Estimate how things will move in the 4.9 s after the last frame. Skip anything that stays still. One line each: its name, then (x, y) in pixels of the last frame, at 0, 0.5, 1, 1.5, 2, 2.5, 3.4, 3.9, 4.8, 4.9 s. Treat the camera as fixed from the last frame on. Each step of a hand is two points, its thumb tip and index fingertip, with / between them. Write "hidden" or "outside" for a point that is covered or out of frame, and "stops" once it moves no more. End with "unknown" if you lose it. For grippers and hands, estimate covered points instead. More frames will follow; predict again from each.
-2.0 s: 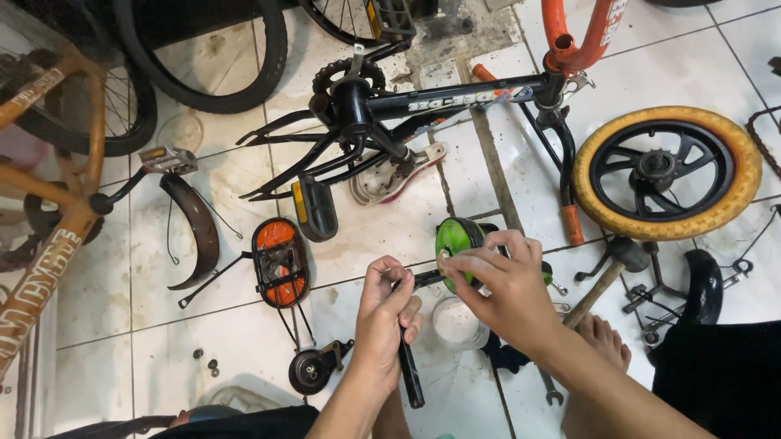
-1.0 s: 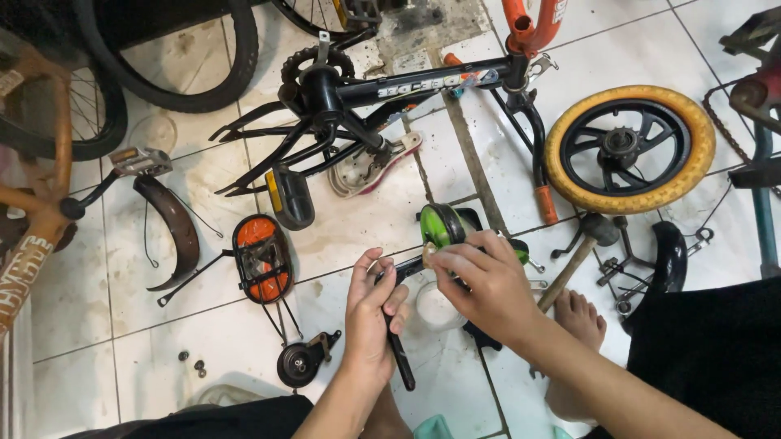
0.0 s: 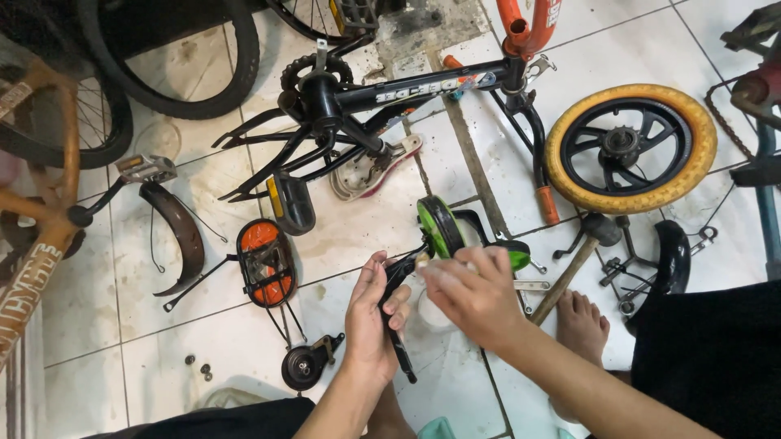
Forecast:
green training wheel with black bracket: (437, 232) (438, 231) (450, 244) (440, 242) (453, 236) (457, 233) (443, 233) (431, 226) (429, 233) (426, 234)
small yellowish sponge: (422, 261) (417, 263) (402, 287) (422, 272) (427, 266) (449, 264) (443, 257) (435, 267) (429, 281) (432, 283)
left hand: (377, 266)/(385, 252) (379, 267)/(386, 251) (388, 269)/(393, 251) (437, 300)/(402, 239) (448, 302)/(393, 241) (455, 323)/(420, 320) (453, 313)/(430, 315) (454, 311)/(447, 289) (410, 291)/(451, 262) (409, 290)/(448, 262)
right hand: (427, 282)/(422, 265) (427, 285)/(416, 271) (415, 306)/(405, 293) (436, 282)/(411, 261) (443, 284)/(423, 256) (459, 279)/(437, 255) (455, 264)/(446, 261) (455, 280)/(444, 269) (446, 296)/(432, 283) (444, 290)/(432, 276)

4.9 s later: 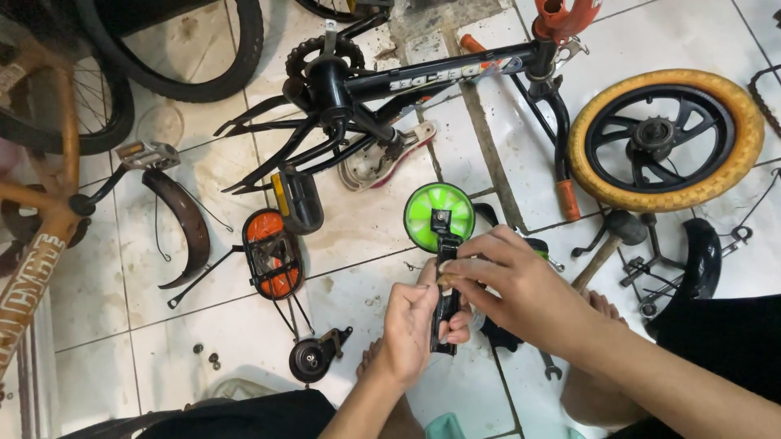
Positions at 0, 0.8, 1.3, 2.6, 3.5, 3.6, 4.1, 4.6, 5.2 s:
green training wheel with black bracket: (441, 224) (421, 227) (431, 221) (493, 213) (495, 218) (493, 218) (493, 217) (485, 197) (468, 234)
small yellowish sponge: (447, 279) (450, 285) (452, 288) (495, 241) (517, 219) (509, 219) (523, 231) (499, 235) (479, 263)
left hand: (421, 285)/(464, 254) (427, 282)/(459, 263) (438, 276)/(464, 266) (488, 336)/(483, 300) (483, 345)/(489, 309) (486, 346)/(489, 308) (486, 339)/(489, 305) (460, 332)/(490, 300) (429, 361)/(462, 327)
right hand: (460, 287)/(447, 272) (454, 352)/(443, 344) (472, 298)/(458, 287) (512, 250)/(501, 244) (529, 212)/(529, 213) (519, 228)/(515, 224) (535, 241)/(531, 226) (504, 250)/(495, 238) (474, 274)/(472, 269)

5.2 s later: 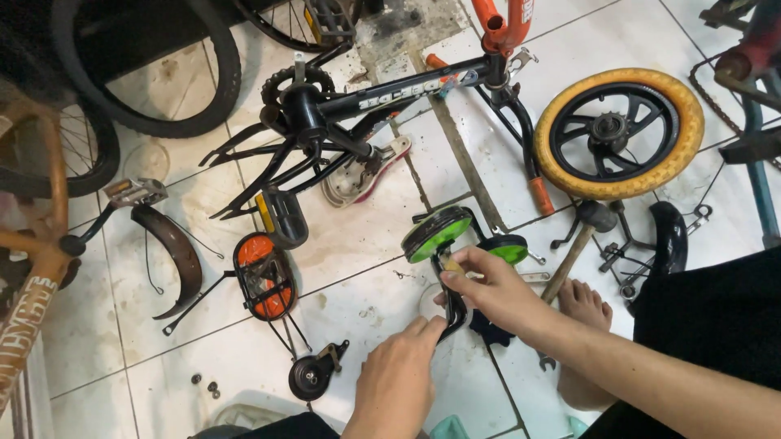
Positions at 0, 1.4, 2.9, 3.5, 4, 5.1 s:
green training wheel with black bracket: (438, 241) (438, 290) (442, 222) (420, 203) (430, 201) (425, 214)
small yellowish sponge: (451, 267) (454, 316) (452, 256) (427, 259) (419, 255) (417, 265)
left hand: (412, 366)/(441, 330) (450, 408)/(446, 387) (443, 328)/(445, 323) (430, 301)/(429, 280) (432, 313)/(431, 291) (446, 324)/(443, 307)
right hand: (448, 278)/(447, 274) (440, 324)/(451, 323) (434, 270)/(423, 248) (432, 275)/(426, 263) (434, 265)/(426, 253) (442, 292)/(416, 275)

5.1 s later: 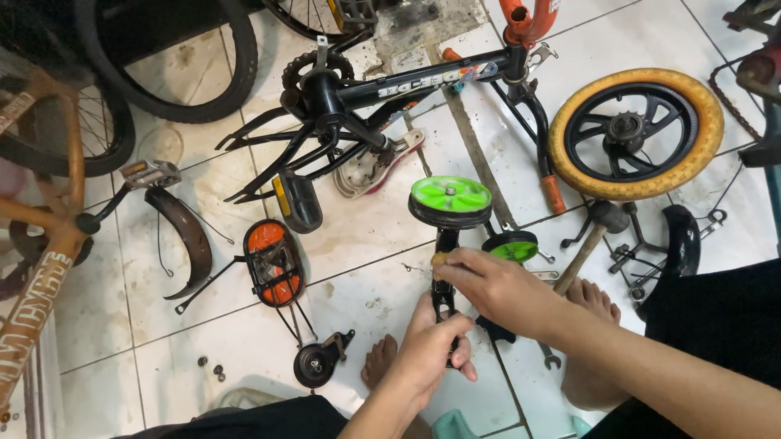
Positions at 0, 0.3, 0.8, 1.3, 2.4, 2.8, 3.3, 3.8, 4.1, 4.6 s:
green training wheel with black bracket: (449, 209) (454, 210) (460, 211) (453, 207) (434, 209) (451, 202) (441, 191) (432, 181) (440, 184) (443, 183)
small yellowish sponge: (439, 260) (437, 285) (445, 263) (448, 240) (436, 255) (437, 293) (440, 280) (441, 314) (441, 275) (435, 318)
left hand: (467, 321)/(463, 304) (469, 332)/(465, 300) (474, 333)/(466, 311) (471, 329)/(465, 301) (451, 287)/(452, 303) (410, 271)/(450, 286) (409, 271)/(449, 281) (386, 269)/(446, 255) (386, 272)/(444, 258) (421, 273)/(445, 266)
right hand: (464, 288)/(438, 270) (470, 314)/(439, 296) (474, 291)/(443, 259) (469, 271)/(450, 249) (452, 267)/(446, 256) (443, 301)/(435, 292) (442, 290)/(435, 281) (449, 327)/(439, 316) (456, 286)/(444, 273) (459, 320)/(448, 314)

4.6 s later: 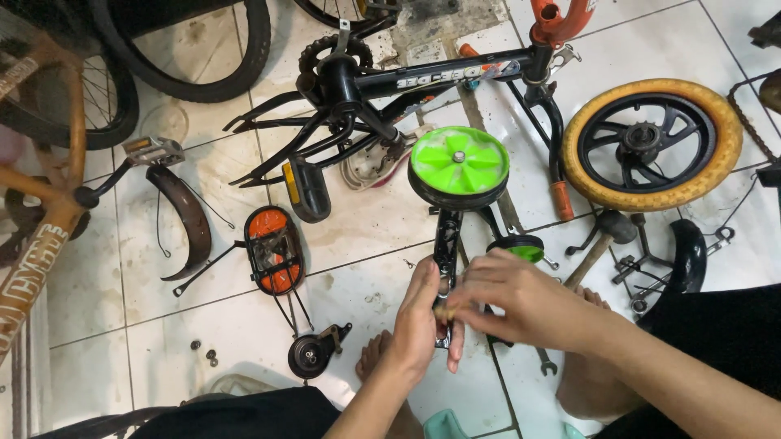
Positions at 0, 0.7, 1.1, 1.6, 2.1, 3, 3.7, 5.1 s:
green training wheel with black bracket: (458, 176) (436, 194) (389, 205) (442, 216) (448, 217) (449, 237) (454, 253) (451, 267)
small yellowish sponge: (443, 312) (457, 261) (464, 244) (466, 249) (468, 256) hidden (527, 217) (488, 236)
left hand: (430, 265)/(453, 260) (473, 320)/(465, 288) (465, 336)/(476, 295) (477, 353)/(476, 342) (463, 354)/(454, 337) (478, 302)/(456, 280) (451, 301)/(452, 275) (433, 308)/(437, 295)
right hand: (467, 316)/(457, 309) (481, 269)/(466, 252) (477, 256)/(463, 248) (477, 259)/(465, 244) (472, 267)/(476, 255) (469, 284)/(466, 291) (531, 230)/(519, 211) (507, 249)/(491, 234)

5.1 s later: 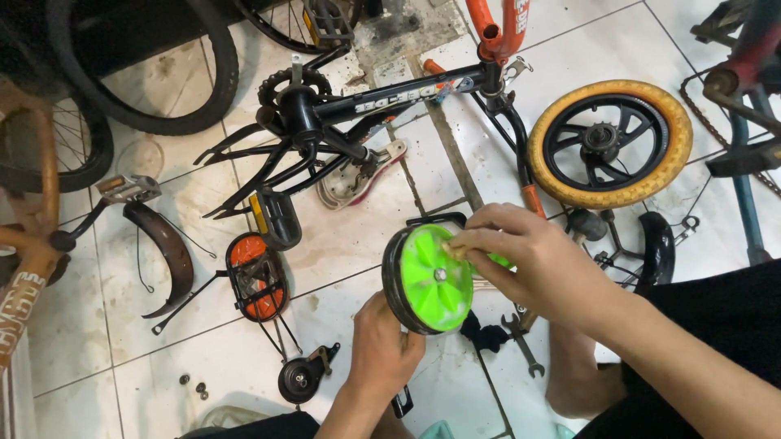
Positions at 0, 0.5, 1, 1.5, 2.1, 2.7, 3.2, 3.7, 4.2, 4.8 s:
green training wheel with black bracket: (430, 280) (441, 286) (437, 282) (429, 279) (420, 271) (427, 277) (420, 279) (422, 277) (430, 280) (438, 294)
small yellowish sponge: (455, 249) (464, 250) (462, 266) (460, 250) (454, 284) (456, 290) (464, 267) (455, 292) (451, 258) (468, 250)
right hand: (474, 260)/(458, 247) (483, 260)/(464, 247) (482, 271)/(462, 264) (480, 262)/(466, 246) (484, 283)/(451, 285) (483, 292)/(455, 295) (474, 273)/(462, 274) (475, 298)/(455, 294) (472, 264)/(453, 257) (473, 261)/(458, 254)

